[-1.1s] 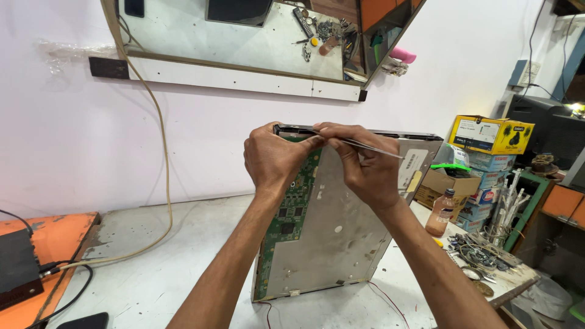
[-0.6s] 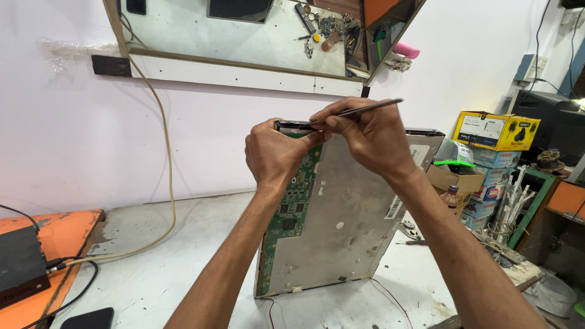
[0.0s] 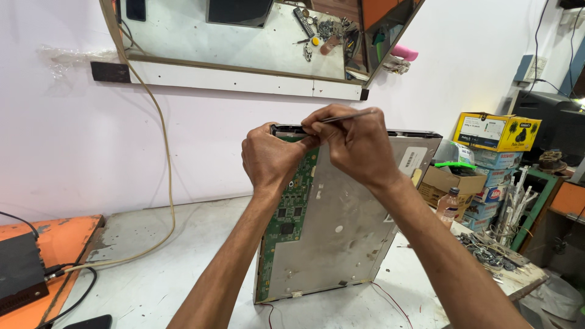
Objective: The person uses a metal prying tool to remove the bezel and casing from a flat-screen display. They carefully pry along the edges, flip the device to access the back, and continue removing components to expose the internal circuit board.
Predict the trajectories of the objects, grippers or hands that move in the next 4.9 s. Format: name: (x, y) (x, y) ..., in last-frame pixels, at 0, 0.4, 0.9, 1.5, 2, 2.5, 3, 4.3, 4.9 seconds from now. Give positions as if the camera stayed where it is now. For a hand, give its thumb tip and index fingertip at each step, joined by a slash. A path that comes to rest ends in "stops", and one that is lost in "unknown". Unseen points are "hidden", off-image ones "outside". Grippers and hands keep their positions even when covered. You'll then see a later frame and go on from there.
flat-screen display panel with green circuit board: (333, 218) (332, 216) (333, 217) (342, 218) (346, 213) (339, 208) (336, 205) outside outside
thin metal prying tool: (340, 118) (339, 107) (335, 98) (433, 163) (418, 239) (410, 278) stops
left hand: (319, 136)/(297, 142) (322, 138)/(300, 143) (325, 139)/(299, 143) (324, 138)/(299, 143) (319, 129)/(289, 138) (300, 129)/(286, 129) (289, 160)/(276, 159) (262, 275)/(264, 281) (251, 327)/outside
right hand: (316, 121)/(307, 122) (319, 115)/(308, 118) (318, 113)/(309, 116) (403, 152)/(393, 141) (429, 271)/(418, 261) (400, 217)/(392, 211) (400, 205)/(390, 215) (411, 291)/(410, 313) outside

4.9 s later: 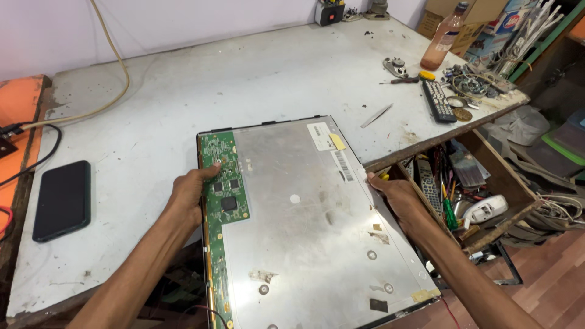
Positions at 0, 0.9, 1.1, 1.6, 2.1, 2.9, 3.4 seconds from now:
flat-screen display panel with green circuit board: (294, 210) (291, 187) (294, 187) (296, 194) (294, 218) (298, 224) (300, 243)
thin metal prying tool: (377, 115) (377, 115) (377, 115) (377, 115) (367, 136) (469, 245) outside
left hand: (219, 167)/(222, 172) (212, 154)/(204, 133) (216, 152)/(210, 133) outside (316, 318)/(310, 296) (356, 315)/(350, 299) outside/(384, 316)
right hand: (370, 175)/(363, 192) (366, 158)/(361, 164) (368, 156)/(364, 164) (436, 201)/(413, 201) (373, 139)/(362, 124) (464, 222)/(473, 208) (446, 323)/(462, 308)

